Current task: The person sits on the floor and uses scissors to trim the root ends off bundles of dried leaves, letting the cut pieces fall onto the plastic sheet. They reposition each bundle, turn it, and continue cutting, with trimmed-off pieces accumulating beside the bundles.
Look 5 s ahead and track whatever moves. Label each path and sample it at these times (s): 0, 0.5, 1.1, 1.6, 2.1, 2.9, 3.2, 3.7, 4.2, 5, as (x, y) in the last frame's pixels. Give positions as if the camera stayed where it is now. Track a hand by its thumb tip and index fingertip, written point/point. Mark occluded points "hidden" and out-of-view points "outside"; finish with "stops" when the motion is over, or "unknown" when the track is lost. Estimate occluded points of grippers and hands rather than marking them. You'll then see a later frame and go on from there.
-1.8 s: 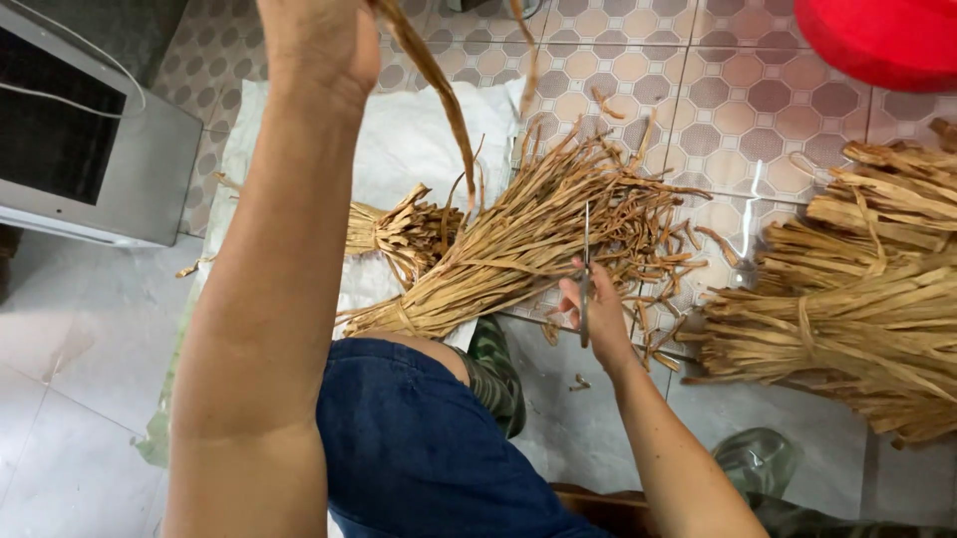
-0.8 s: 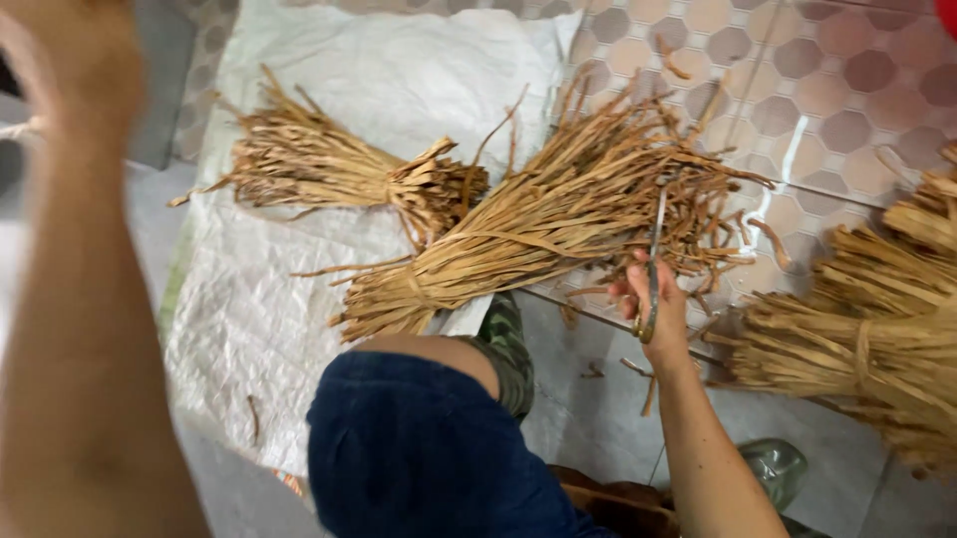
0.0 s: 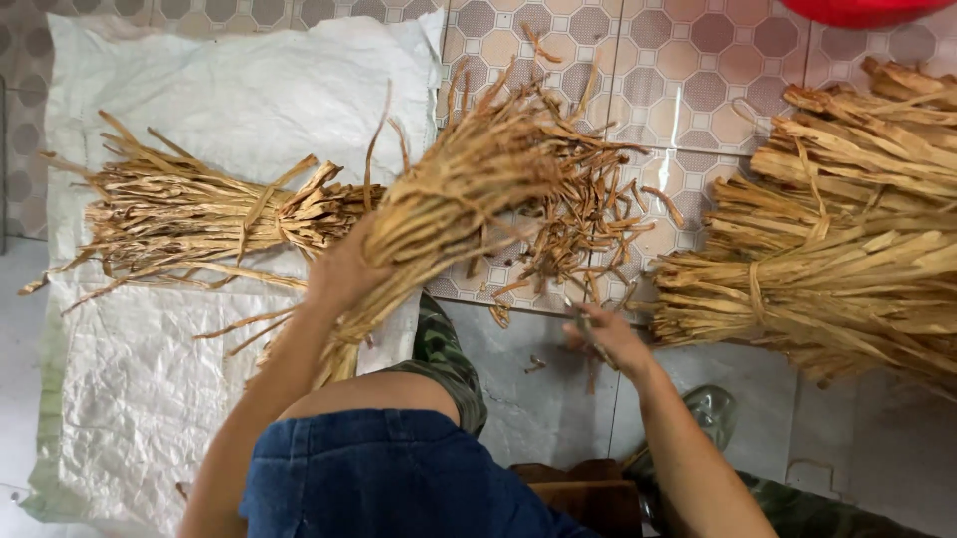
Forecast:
metal scissors: (591, 332) (599, 310) (608, 339) (591, 339) (572, 310) (575, 296) (605, 286) (602, 296) (614, 288) (587, 311)
left hand: (398, 272)/(375, 212) (412, 317)/(380, 252) (462, 248)/(456, 226) (476, 239)/(485, 236) (481, 242)/(495, 246) (493, 253)/(506, 263) (494, 254)/(500, 262) (502, 267)/(512, 258) (509, 280)/(521, 263) (473, 236)/(485, 222)
right hand: (562, 328)/(568, 303) (578, 303)/(585, 286) (588, 341)/(602, 312) (566, 339)/(583, 305) (550, 327)/(570, 298) (552, 318)/(566, 289) (576, 307)/(587, 285) (576, 306)/(587, 279) (589, 307)/(597, 288) (563, 317)/(570, 298)

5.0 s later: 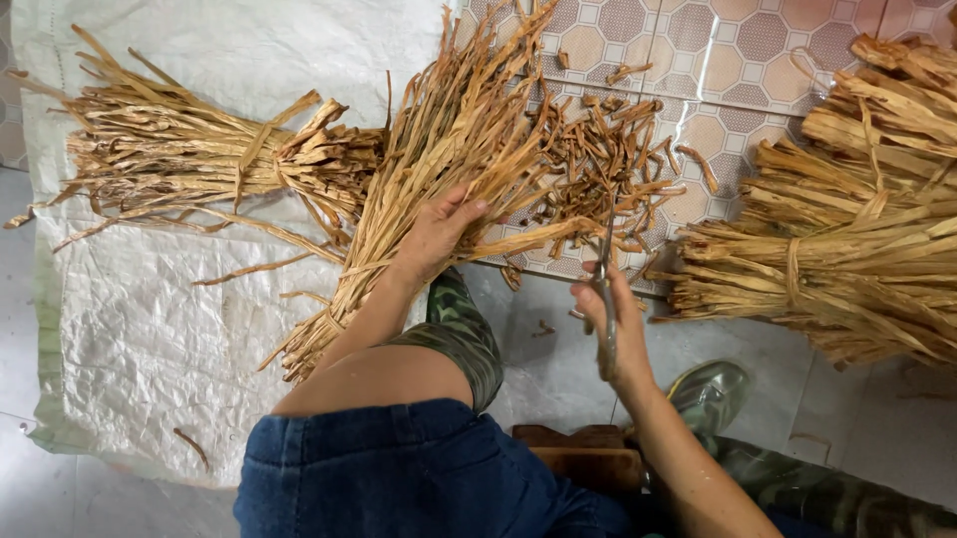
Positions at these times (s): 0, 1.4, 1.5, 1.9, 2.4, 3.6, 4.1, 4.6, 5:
metal scissors: (604, 284) (508, 336) (509, 339) (588, 302) (562, 285) (597, 256) (585, 276) (533, 286) (569, 270)
left hand: (482, 201)/(494, 185) (484, 258)/(487, 234) (497, 269)/(497, 240) (470, 219)/(476, 215) (476, 223)/(484, 226) (501, 262)/(478, 279) (483, 228)/(489, 242) (484, 231)/(490, 233) (478, 226)/(475, 217)
right hand: (579, 291)/(586, 270) (510, 342)/(510, 321) (510, 343)/(510, 321) (566, 295)/(575, 275) (544, 302)/(562, 266) (580, 266)/(587, 239) (563, 290)/(575, 249) (515, 314)/(535, 279) (546, 289)/(554, 266)

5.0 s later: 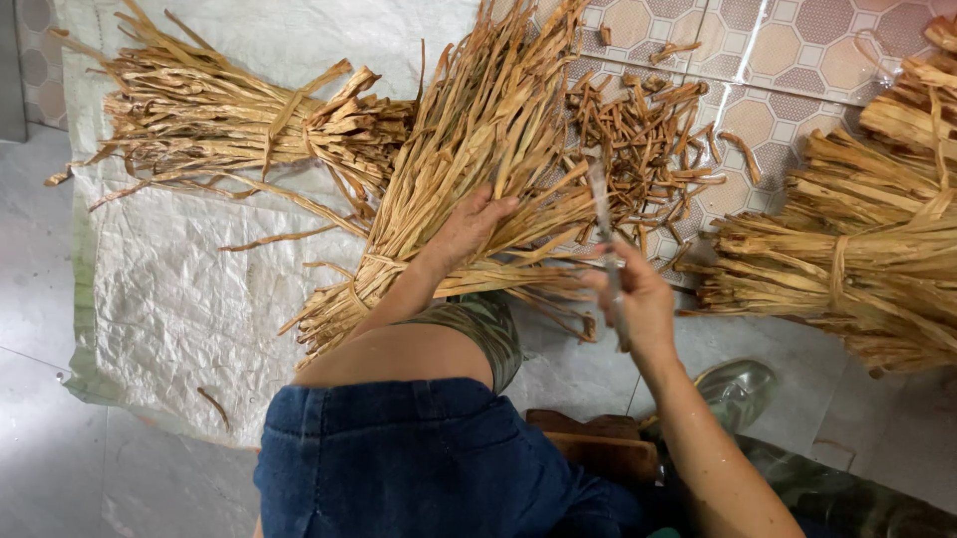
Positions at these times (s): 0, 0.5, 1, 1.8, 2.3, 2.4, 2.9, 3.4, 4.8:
metal scissors: (610, 257) (619, 257) (564, 265) (615, 238) (579, 250) (592, 247) (625, 237) (586, 246) (614, 268)
left hand: (514, 207)/(511, 197) (507, 199)/(506, 194) (515, 210)/(511, 200) (517, 223)/(519, 221) (490, 210)/(499, 204) (489, 217)/(500, 209) (497, 230)/(508, 228) (531, 285)/(532, 264) (512, 214)/(516, 216)
right hand: (585, 276)/(593, 252) (595, 272)/(596, 255) (543, 293)/(571, 254) (595, 255)/(599, 231) (592, 267)/(562, 257) (595, 258)/(570, 245) (612, 257)/(605, 237) (576, 268)/(591, 234) (595, 277)/(607, 248)

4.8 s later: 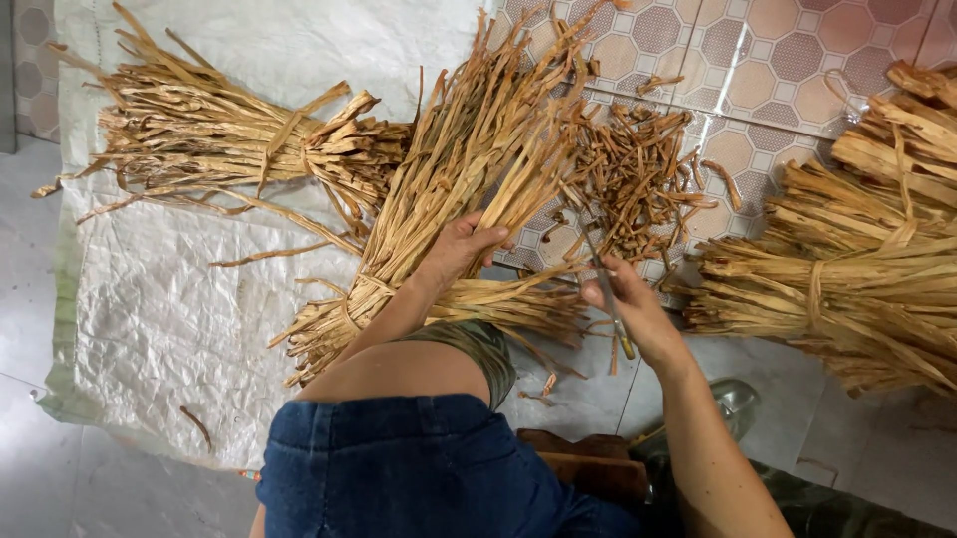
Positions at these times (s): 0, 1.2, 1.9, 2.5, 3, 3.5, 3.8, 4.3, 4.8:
metal scissors: (603, 281) (597, 276) (632, 249) (670, 229) (755, 209) (759, 240) (550, 267) (524, 337) (535, 340)
long tied bundle of dried leaves: (428, 217) (429, 214) (417, 216) (419, 216) (423, 214) (412, 216) (423, 223) (409, 215) (407, 221)
left hand: (505, 229)/(508, 231) (502, 230)/(503, 236) (518, 263)/(524, 261) (507, 280)/(515, 285) (500, 285)/(504, 293) (518, 269)/(507, 268) (526, 285)/(511, 278) (470, 202)/(441, 147) (521, 292)/(522, 239)
right hand: (586, 288)/(595, 261) (582, 279)/(578, 271) (634, 253)/(617, 253) (676, 237)/(646, 227) (726, 236)/(735, 189) (718, 230)/(732, 230) (551, 278)/(564, 257) (518, 337)/(529, 335) (523, 331)/(528, 325)

